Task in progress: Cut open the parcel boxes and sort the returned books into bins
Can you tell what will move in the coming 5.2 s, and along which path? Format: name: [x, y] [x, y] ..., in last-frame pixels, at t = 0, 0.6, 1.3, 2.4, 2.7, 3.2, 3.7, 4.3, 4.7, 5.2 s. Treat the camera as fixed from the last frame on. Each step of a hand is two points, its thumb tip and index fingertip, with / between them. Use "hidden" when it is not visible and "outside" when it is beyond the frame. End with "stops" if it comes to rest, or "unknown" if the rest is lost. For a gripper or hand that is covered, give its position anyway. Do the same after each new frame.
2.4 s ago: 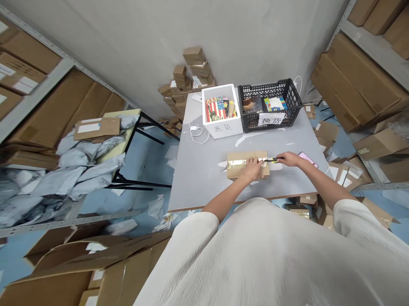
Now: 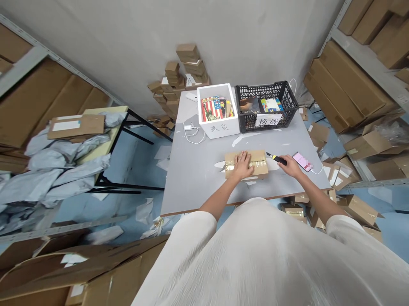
black and yellow utility knife: [277, 159] [267, 158] [287, 164] [287, 170] stops
left hand: [252, 166]/[251, 155] [237, 177]/[230, 161] [239, 174]/[239, 164] [235, 170]/[229, 160] [236, 171]/[226, 158] [237, 172]/[232, 161] [234, 171]/[237, 169] [243, 185]/[250, 171] [239, 184]/[229, 165] [240, 181]/[235, 156]
right hand: [278, 163]/[277, 158] [267, 163]/[267, 159] [284, 166]/[287, 165] [266, 161]/[265, 157] [267, 158]/[268, 150] [262, 150]/[260, 147] [257, 155]/[259, 149] [254, 161]/[257, 150] [252, 162]/[256, 149] [260, 160]/[258, 146]

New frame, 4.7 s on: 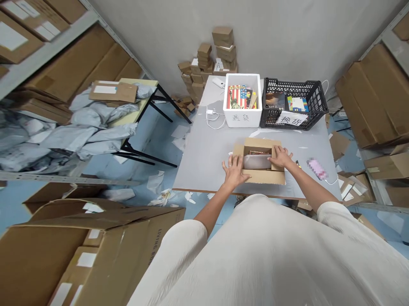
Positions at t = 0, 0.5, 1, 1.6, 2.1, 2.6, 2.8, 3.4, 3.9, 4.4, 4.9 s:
translucent white foam wrap: [257, 162] [257, 162] [257, 162] [250, 160] [251, 163] [253, 156] [271, 145] [317, 148] [295, 156] [284, 162] [283, 163]
left hand: [250, 176]/[245, 156] [252, 173]/[251, 149] [251, 171]/[250, 148] [251, 173]/[250, 144] [251, 173]/[250, 145] [249, 173]/[249, 145] [248, 173]/[248, 145] [246, 172]/[248, 147] [246, 173]/[248, 148] [246, 171]/[246, 150] [240, 151]/[234, 141]
right hand: [267, 158]/[272, 147] [275, 157]/[276, 143] [290, 160]/[296, 153] [258, 160]/[258, 156] [258, 159]/[258, 158] [263, 155]/[263, 155] [285, 141]/[285, 141] [339, 151]/[337, 152] [302, 156]/[300, 156] [291, 162]/[290, 162] [286, 159]/[283, 158]

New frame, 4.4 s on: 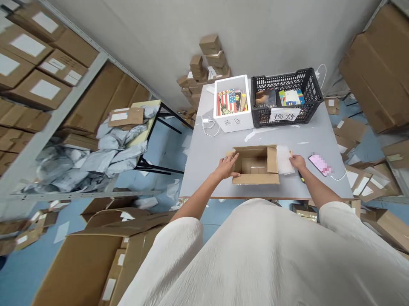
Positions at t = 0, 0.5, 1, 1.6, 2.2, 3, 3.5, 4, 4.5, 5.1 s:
small brown cardboard parcel box: [255, 165] [256, 160] [254, 155] [219, 140] [212, 140] stops
translucent white foam wrap: [285, 160] [284, 161] [284, 161] [284, 161] [284, 161] [284, 161] [276, 158] [274, 159] [275, 161] [275, 158]
small pink illustrated book: hidden hidden hidden [281, 160] [281, 160] [283, 159] [288, 159] stops
left hand: [240, 175]/[239, 153] [231, 156]/[226, 147] [235, 168]/[231, 147] [198, 147]/[195, 138] [196, 149]/[196, 143] [249, 157]/[253, 148] [273, 171]/[278, 160] [273, 167]/[270, 158] [273, 167]/[270, 161] [277, 167]/[274, 159]
right hand: [291, 159]/[290, 160] [282, 158]/[279, 157] [274, 153]/[274, 153] [236, 136]/[238, 138] [226, 134]/[225, 136] [279, 145]/[279, 147] [287, 168]/[284, 165] [275, 165]/[277, 157] [284, 166]/[281, 158] [285, 170]/[282, 165]

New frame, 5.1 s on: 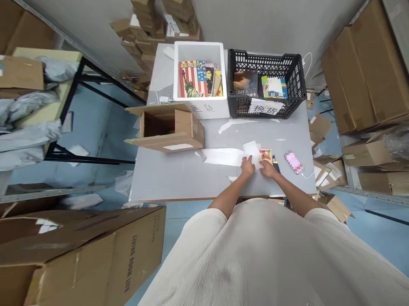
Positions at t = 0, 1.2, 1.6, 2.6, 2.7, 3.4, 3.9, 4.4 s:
translucent white foam wrap: [252, 154] [248, 157] [245, 162] [170, 117] [169, 120] [179, 130] [161, 132] [170, 133]
left hand: [254, 166]/[251, 157] [240, 161]/[243, 159] [242, 162]/[244, 161] [149, 133]/[158, 130] [149, 133]/[156, 130] [150, 128]/[158, 128] [163, 129]/[172, 129] [226, 145]/[231, 143]
right hand: [261, 169]/[258, 163] [258, 164]/[258, 158] [248, 161]/[243, 159] [168, 129]/[161, 124] [167, 130]/[160, 126] [172, 129]/[169, 128] [186, 129]/[182, 128] [243, 144]/[238, 143]

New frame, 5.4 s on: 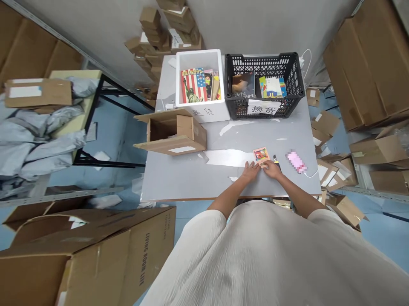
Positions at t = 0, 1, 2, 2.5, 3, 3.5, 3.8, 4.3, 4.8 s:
small pink illustrated book: [261, 156] [252, 160] [245, 157] [241, 162] [237, 163] [234, 160] [232, 157] [238, 151] [237, 149]
left hand: [254, 176]/[262, 167] [244, 173]/[250, 163] [238, 165]/[238, 155] [236, 168]/[236, 166] [236, 174]/[232, 170] [231, 169]/[227, 166] [229, 165]/[225, 162] [232, 160]/[230, 156] [239, 151]/[238, 154]
right hand: [264, 168]/[261, 164] [257, 173]/[254, 168] [246, 171]/[244, 166] [245, 171]/[243, 167] [243, 173]/[241, 169] [240, 168]/[241, 166] [235, 165]/[238, 164] [241, 159]/[244, 157] [240, 161]/[239, 160]

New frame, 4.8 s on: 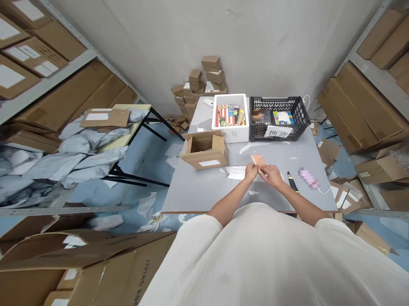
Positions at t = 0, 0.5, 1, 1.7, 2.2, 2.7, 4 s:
small pink illustrated book: [259, 162] [261, 166] [259, 161] [262, 158] [253, 150] [231, 128] [218, 119]
left hand: [260, 163]/[259, 167] [257, 166]/[257, 166] [262, 161]/[263, 165] [259, 161]/[259, 163] [249, 162]/[248, 157] [227, 139]/[226, 133] [197, 160]/[191, 149]
right hand: [261, 172]/[260, 172] [266, 171]/[268, 170] [262, 171]/[259, 167] [268, 165]/[270, 164] [260, 157]/[261, 157] [238, 137]/[240, 137] [227, 157]/[227, 154]

